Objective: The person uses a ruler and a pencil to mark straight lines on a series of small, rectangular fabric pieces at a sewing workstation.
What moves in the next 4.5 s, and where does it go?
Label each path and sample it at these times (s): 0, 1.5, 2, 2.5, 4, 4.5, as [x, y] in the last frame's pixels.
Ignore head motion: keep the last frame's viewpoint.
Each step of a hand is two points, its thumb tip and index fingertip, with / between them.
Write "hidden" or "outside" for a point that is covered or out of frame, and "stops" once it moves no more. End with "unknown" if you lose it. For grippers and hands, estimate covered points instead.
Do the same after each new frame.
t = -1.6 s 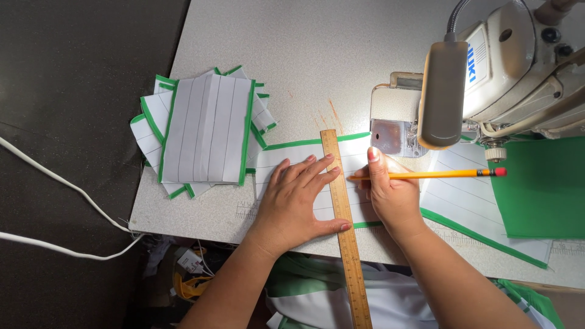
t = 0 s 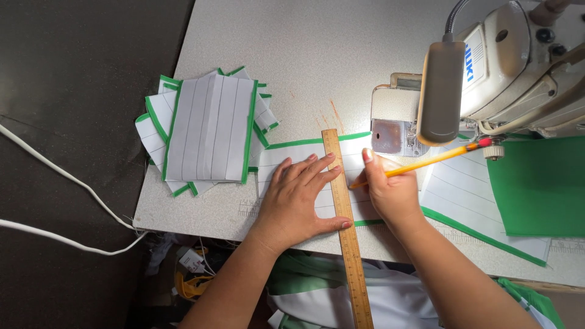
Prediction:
wooden ruler: [348, 236] hidden [392, 236] [418, 204] [338, 194] [340, 192]
yellow pencil with red eraser: [420, 164] hidden [531, 273] [516, 273] [360, 170] [357, 163]
white striped fabric piece with green edges: [320, 185] [501, 211] [499, 205] stops
white striped fabric piece with green edges: [210, 129] [210, 129] [212, 124] [332, 161] [332, 158] [332, 153]
left hand: [351, 225]/[337, 170] [500, 277]/[530, 228] [227, 174]/[225, 154] [357, 199]/[347, 187] [328, 169]/[319, 126] [328, 170]/[318, 125]

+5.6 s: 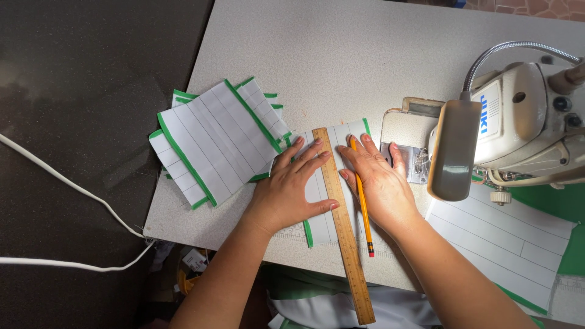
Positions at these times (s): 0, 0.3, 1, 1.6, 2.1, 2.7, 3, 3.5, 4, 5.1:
wooden ruler: [343, 226] [345, 226] [345, 226] [344, 227] [344, 226] [344, 226] [345, 227] [350, 225] [389, 239] [345, 235]
yellow pencil with red eraser: [362, 196] [418, 206] [383, 223] [382, 223] [435, 221] [429, 215] [426, 215] [381, 257] [428, 292] [391, 258]
white striped fabric piece with green edges: [337, 183] [340, 184] [341, 184] [340, 184] [340, 183] [341, 184] [341, 184] [342, 184] [335, 208] [324, 189]
left hand: [332, 208]/[327, 156] [335, 212]/[327, 157] [336, 213]/[327, 157] [336, 214]/[327, 159] [336, 214]/[326, 159] [338, 215]/[326, 159] [337, 214]/[327, 160] [341, 211]/[324, 157] [333, 234]/[308, 208] [342, 218]/[340, 182]
right hand: [339, 173]/[341, 150] [378, 165]/[365, 156] [357, 195]/[358, 174] [356, 196]/[356, 174] [381, 180]/[379, 194] [368, 189]/[373, 217] [366, 191]/[373, 217] [382, 256]/[378, 230] [425, 307]/[439, 297] [363, 228]/[363, 210]

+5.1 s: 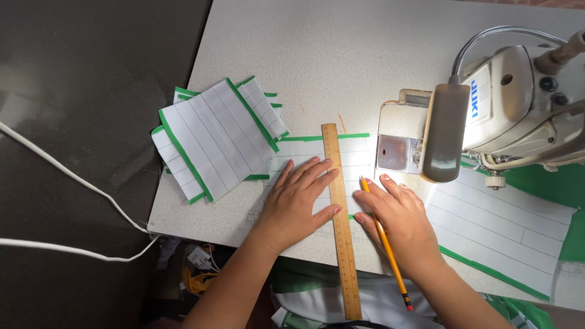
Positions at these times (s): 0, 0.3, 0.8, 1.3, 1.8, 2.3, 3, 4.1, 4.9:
yellow pencil with red eraser: [387, 244] [387, 243] [388, 244] [408, 246] [425, 188] [427, 189] [432, 178] [415, 175] [414, 175]
left hand: [338, 206]/[336, 171] [343, 207]/[340, 171] [347, 217]/[340, 173] [349, 224]/[338, 177] stops
right hand: [359, 216]/[359, 198] [359, 214]/[359, 197] [360, 214]/[361, 196] [370, 211]/[370, 192] [385, 151]/[367, 157] [385, 154]/[362, 167] [370, 148]/[372, 177] [360, 153]/[367, 181] [354, 157]/[367, 186]

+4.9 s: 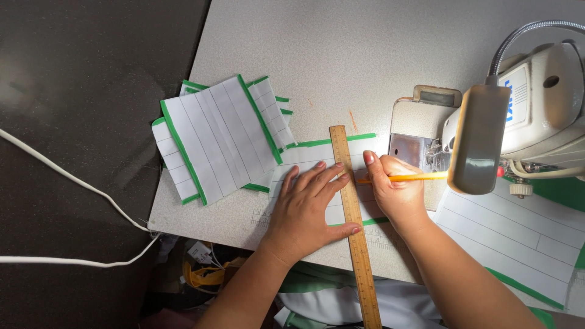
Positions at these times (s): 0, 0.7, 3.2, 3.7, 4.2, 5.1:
wooden ruler: [356, 229] [356, 229] hidden hidden hidden [366, 207]
yellow pencil with red eraser: [430, 175] [429, 170] hidden hidden hidden [394, 257]
white striped fabric piece with green edges: [328, 183] [328, 183] [499, 222] stops
white striped fabric piece with green edges: [221, 139] [221, 139] [230, 145] [230, 144] [230, 143] [355, 202]
left hand: [361, 230]/[346, 177] [361, 229]/[346, 177] [271, 194]/[265, 177] [266, 170]/[263, 171] [268, 169]/[265, 170] [346, 188]/[337, 151]

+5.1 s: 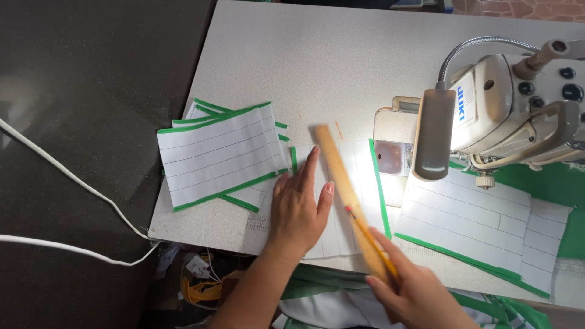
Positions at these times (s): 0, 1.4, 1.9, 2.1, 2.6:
wooden ruler: [352, 207] [341, 220] stops
yellow pencil with red eraser: [380, 252] [361, 176] [364, 174] stops
white striped fabric piece with green edges: [338, 198] [335, 178] stops
left hand: [331, 186]/[321, 154] [338, 190]/[323, 146] [338, 200]/[322, 145] stops
right hand: [374, 282]/[372, 231] [338, 165]/[343, 141] [346, 160]/[345, 139] [353, 157]/[351, 138] [358, 157]/[351, 140]

